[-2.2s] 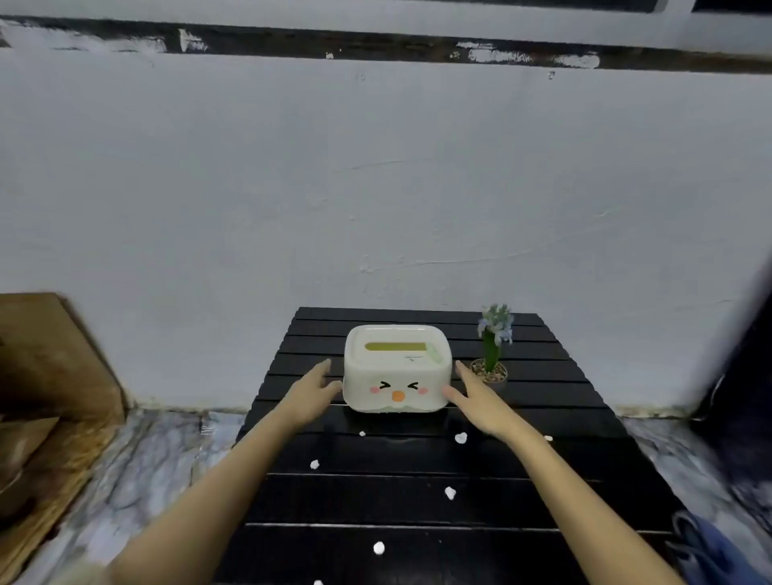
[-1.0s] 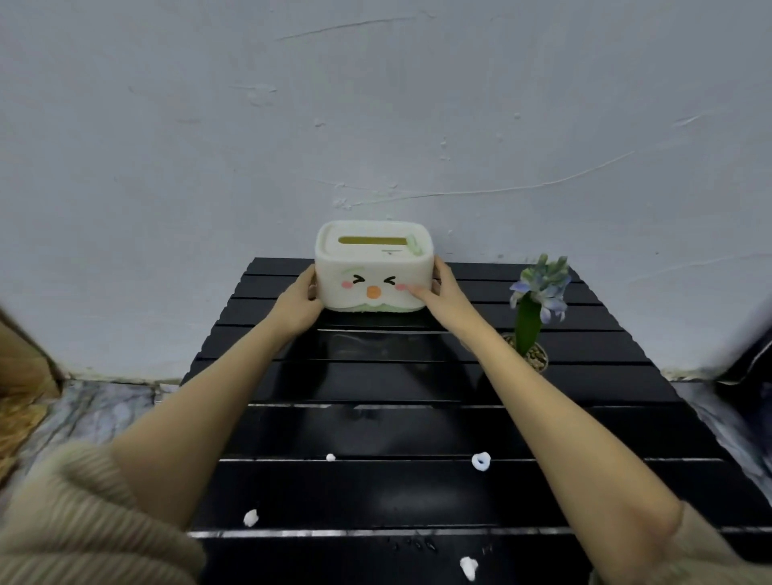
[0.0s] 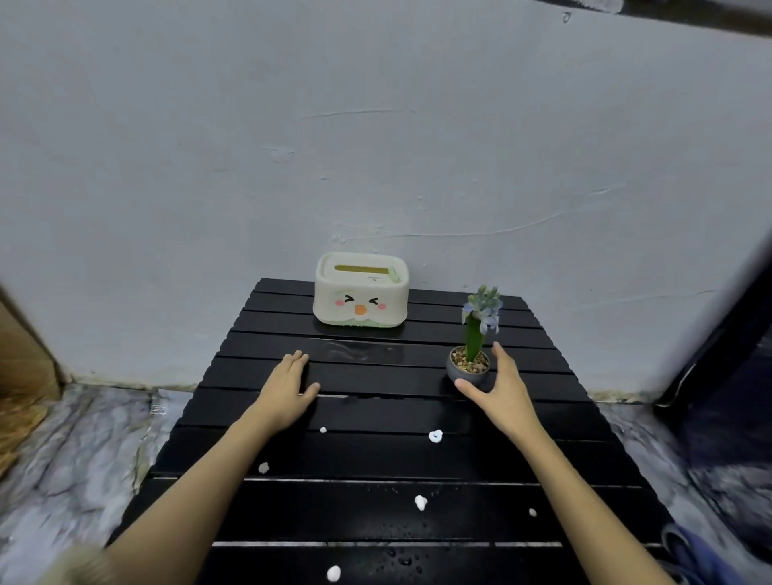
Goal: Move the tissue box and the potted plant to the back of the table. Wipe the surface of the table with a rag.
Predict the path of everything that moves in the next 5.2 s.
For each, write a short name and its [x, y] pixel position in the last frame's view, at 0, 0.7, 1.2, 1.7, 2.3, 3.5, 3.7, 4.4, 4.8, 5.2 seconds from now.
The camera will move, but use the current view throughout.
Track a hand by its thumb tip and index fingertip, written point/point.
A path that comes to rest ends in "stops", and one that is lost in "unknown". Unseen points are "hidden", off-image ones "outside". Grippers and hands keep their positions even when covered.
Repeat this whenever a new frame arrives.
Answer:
small potted plant with blue flowers: [473, 343] [448, 285] [438, 291] stops
blue rag: [696, 558] hidden hidden hidden outside [585, 520] [588, 452] [539, 435] [427, 526] [436, 477]
left hand: [317, 381]/[303, 350] [319, 378]/[302, 339] [307, 377]/[299, 344] [298, 450]/[303, 403] [318, 528]/[324, 467] [258, 549]/[270, 481] [245, 559]/[266, 508] [176, 566]/[188, 509] [174, 568]/[193, 518] [174, 567]/[196, 517]
right hand: [456, 382]/[493, 341] [422, 317]/[444, 296] [456, 372]/[480, 325] [659, 568]/[701, 505] outside/[669, 542] [593, 551]/[580, 500] [596, 460]/[599, 446] [549, 457]/[553, 435] [430, 553]/[424, 514] [434, 496]/[429, 459]

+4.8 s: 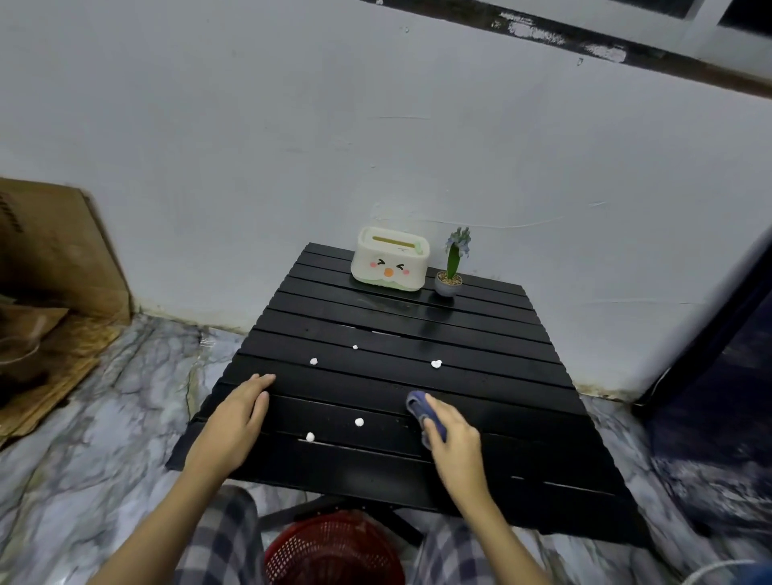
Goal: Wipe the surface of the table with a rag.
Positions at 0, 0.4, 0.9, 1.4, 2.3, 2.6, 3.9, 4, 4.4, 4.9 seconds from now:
blue rag: [423, 415] [433, 382] [339, 407] [323, 458] [458, 356] [397, 337] [326, 450] [330, 477] [375, 463] [382, 460]
left hand: [266, 393]/[274, 373] [265, 393]/[275, 374] [263, 393]/[272, 376] [261, 392]/[272, 376] [263, 390]/[273, 373] [263, 390]/[273, 373] [245, 397]/[253, 367] stops
right hand: [425, 419]/[424, 398] [433, 381]/[432, 361] [344, 408]/[332, 389] [321, 455]/[300, 440] [457, 355]/[463, 347] [398, 336]/[400, 328] [322, 442]/[303, 439] [323, 466]/[306, 460] [372, 444]/[353, 434] [393, 424]/[375, 413]

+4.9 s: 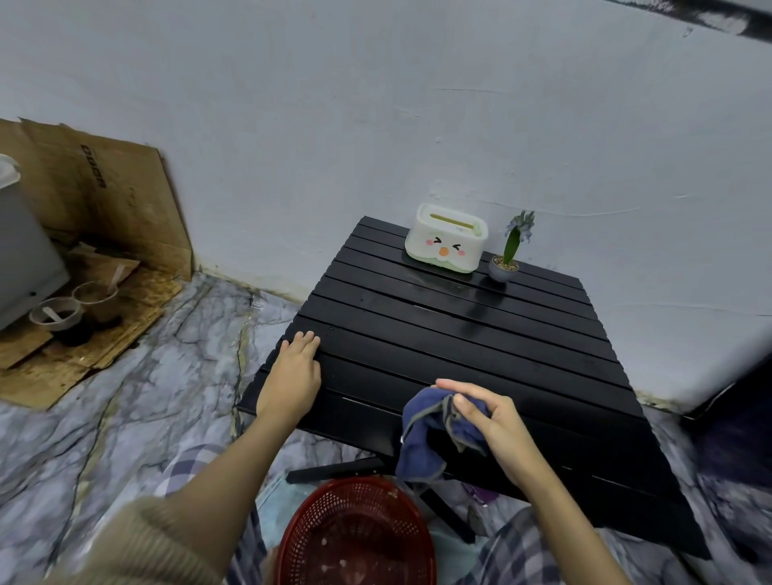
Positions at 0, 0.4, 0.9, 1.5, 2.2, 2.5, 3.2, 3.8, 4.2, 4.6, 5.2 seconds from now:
blue rag: [437, 431] [408, 433] [411, 447] [456, 395] [423, 423] [395, 463] [600, 413] [592, 377] [535, 341] [460, 353] [463, 427]
right hand: [450, 398]/[433, 385] [391, 451]/[405, 392] [405, 459]/[394, 408] [438, 425]/[462, 362] [434, 421]/[421, 405] [418, 457]/[401, 445] [618, 399]/[618, 411] [587, 378]/[607, 369] [534, 341]/[543, 326] [458, 358]/[456, 333] [467, 425]/[462, 392]

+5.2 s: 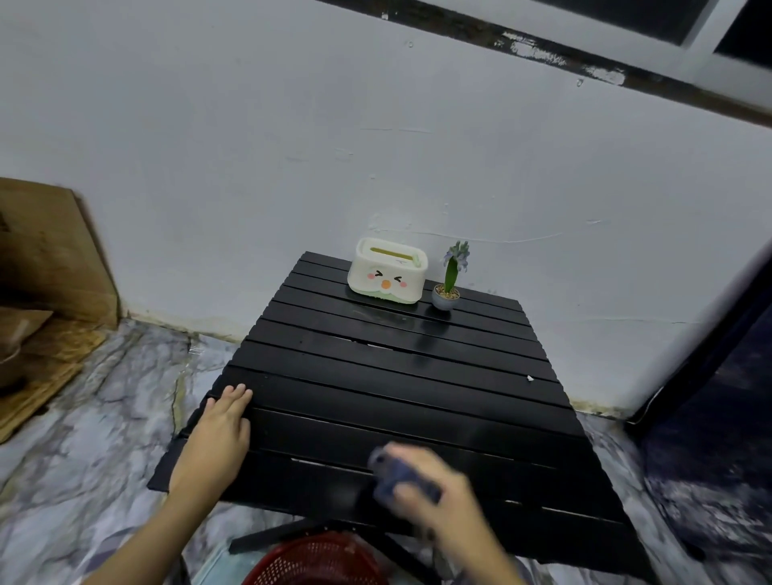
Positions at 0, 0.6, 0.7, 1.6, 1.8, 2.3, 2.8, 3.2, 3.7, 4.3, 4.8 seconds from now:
blue rag: [402, 479] [534, 374] [517, 366] [359, 460] [339, 531] [360, 405] [345, 475] [367, 338] [317, 395] [228, 388] [421, 442]
left hand: [239, 412]/[245, 381] [238, 413]/[247, 381] [237, 413]/[247, 382] [238, 408]/[246, 376] [236, 408]/[245, 377] [237, 408]/[244, 377] [223, 405]/[241, 374] [229, 402]/[255, 363] [234, 401]/[256, 373] [205, 390]/[236, 367] [204, 391]/[230, 370]
right hand: [405, 476]/[399, 438] [529, 374]/[534, 370] [518, 366]/[519, 358] [347, 463]/[330, 451] [335, 521]/[317, 504] [359, 401]/[360, 388] [358, 474]/[346, 439] [364, 341]/[373, 325] [318, 401]/[313, 372] [228, 391]/[224, 368] [399, 437]/[398, 408]

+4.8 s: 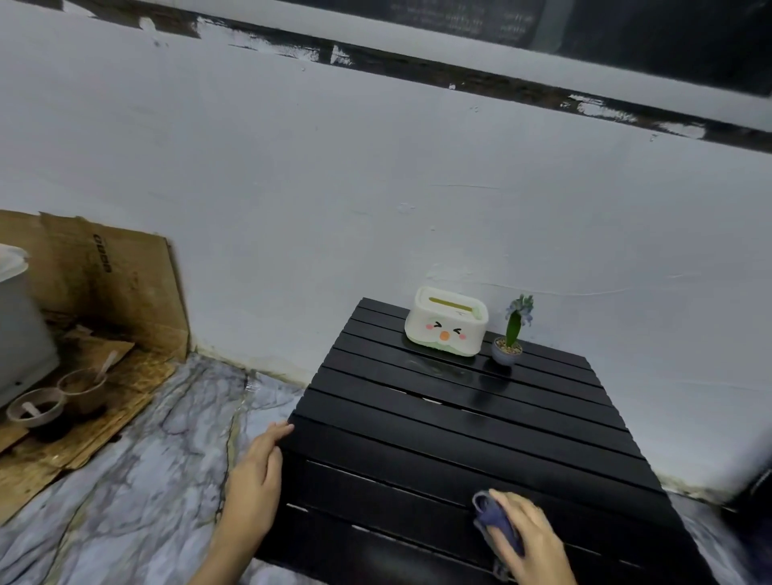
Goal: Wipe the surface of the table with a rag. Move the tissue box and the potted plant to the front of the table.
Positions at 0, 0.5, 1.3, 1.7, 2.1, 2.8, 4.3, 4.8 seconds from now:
white tissue box with cartoon face: [446, 321] [446, 321] [446, 321] [446, 321] [446, 321] [446, 321] [456, 408] [457, 407]
blue rag: [496, 525] outside [383, 521] outside outside [701, 576] stops
left hand: [274, 445]/[300, 424] [287, 456]/[306, 432] [307, 451]/[323, 429] [308, 455]/[324, 433] [308, 458]/[324, 435] [373, 357]/[387, 333] [419, 440]/[407, 383] [357, 408]/[355, 369]
right hand: [468, 514]/[466, 480] outside [370, 532]/[362, 488] outside outside [538, 397]/[549, 372] [494, 433]/[501, 392] [512, 383]/[536, 362]

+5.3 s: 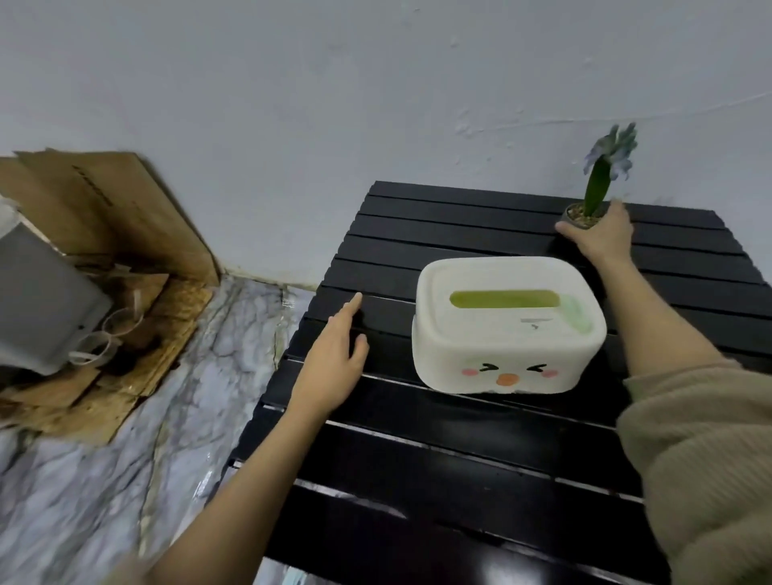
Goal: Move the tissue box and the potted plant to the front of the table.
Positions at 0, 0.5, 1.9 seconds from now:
small potted plant with blue flowers: [595, 193] [693, 260] [713, 345]
left hand: [361, 333]/[357, 291] [366, 337]/[367, 295] [440, 364]/[442, 312]
right hand: [556, 224]/[604, 205] [629, 295]/[666, 283] [599, 357]/[609, 315]

